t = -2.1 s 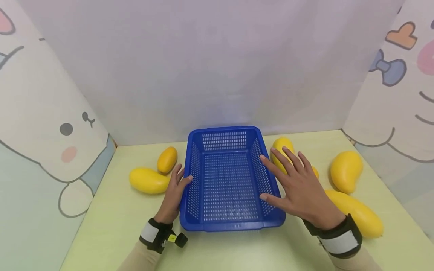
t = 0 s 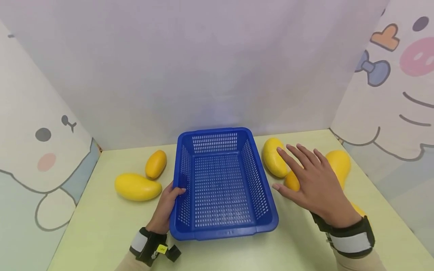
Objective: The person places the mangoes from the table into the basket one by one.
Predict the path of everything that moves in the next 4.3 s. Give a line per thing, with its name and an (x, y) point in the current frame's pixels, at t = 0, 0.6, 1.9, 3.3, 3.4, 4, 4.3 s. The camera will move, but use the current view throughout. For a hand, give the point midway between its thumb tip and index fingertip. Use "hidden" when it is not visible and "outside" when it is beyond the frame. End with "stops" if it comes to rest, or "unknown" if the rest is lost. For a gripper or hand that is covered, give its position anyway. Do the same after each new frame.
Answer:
long yellow mango: (355, 210) (355, 210) (355, 210) (355, 210) (355, 210) (334, 204) (334, 203)
right hand: (281, 169) (291, 169) (317, 189) (321, 196) stops

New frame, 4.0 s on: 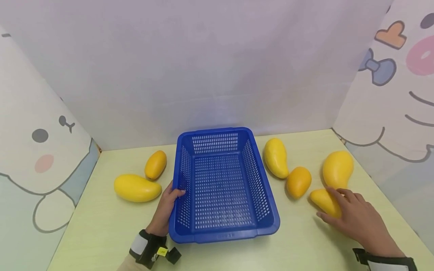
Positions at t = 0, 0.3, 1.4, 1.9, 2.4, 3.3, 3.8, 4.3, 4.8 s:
long yellow mango: (338, 209) (338, 209) (339, 204) (334, 197) (321, 186) (310, 180) (300, 172) (287, 166) (274, 164)
right hand: (324, 201) (323, 201) (325, 195) (320, 187) (309, 178) (298, 172) (289, 165) (276, 160) (264, 159)

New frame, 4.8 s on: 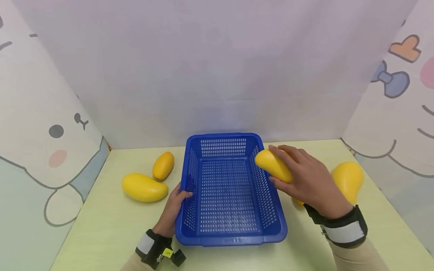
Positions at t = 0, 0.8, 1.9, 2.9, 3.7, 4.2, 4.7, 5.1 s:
long yellow mango: (283, 170) (270, 169) (246, 168) (222, 172) (218, 170) (214, 165) (211, 163) (212, 161)
right hand: (273, 164) (261, 164) (236, 166) (212, 171) (209, 170) (205, 165) (203, 163) (204, 161)

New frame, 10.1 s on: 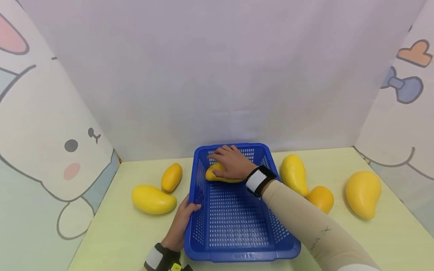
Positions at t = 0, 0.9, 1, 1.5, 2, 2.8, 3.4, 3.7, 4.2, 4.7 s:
right hand: (213, 165) (217, 155) (218, 155) (222, 159) (239, 159) (266, 165) (280, 168) (281, 169) (287, 169) (302, 171)

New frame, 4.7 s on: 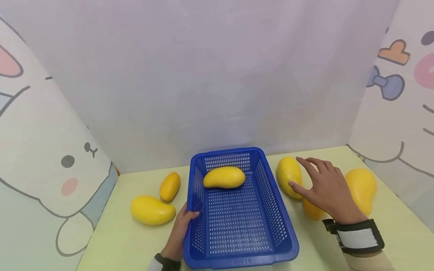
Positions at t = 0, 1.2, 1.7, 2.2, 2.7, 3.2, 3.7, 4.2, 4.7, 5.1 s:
small orange mango: (315, 205) (315, 205) (315, 205) (314, 203) (316, 204) (318, 201) (320, 201) (324, 197) (325, 193) (323, 190)
right hand: (296, 172) (302, 187) (303, 190) (305, 192) (305, 192) (307, 192) (310, 192) (313, 187) (313, 181) (314, 179)

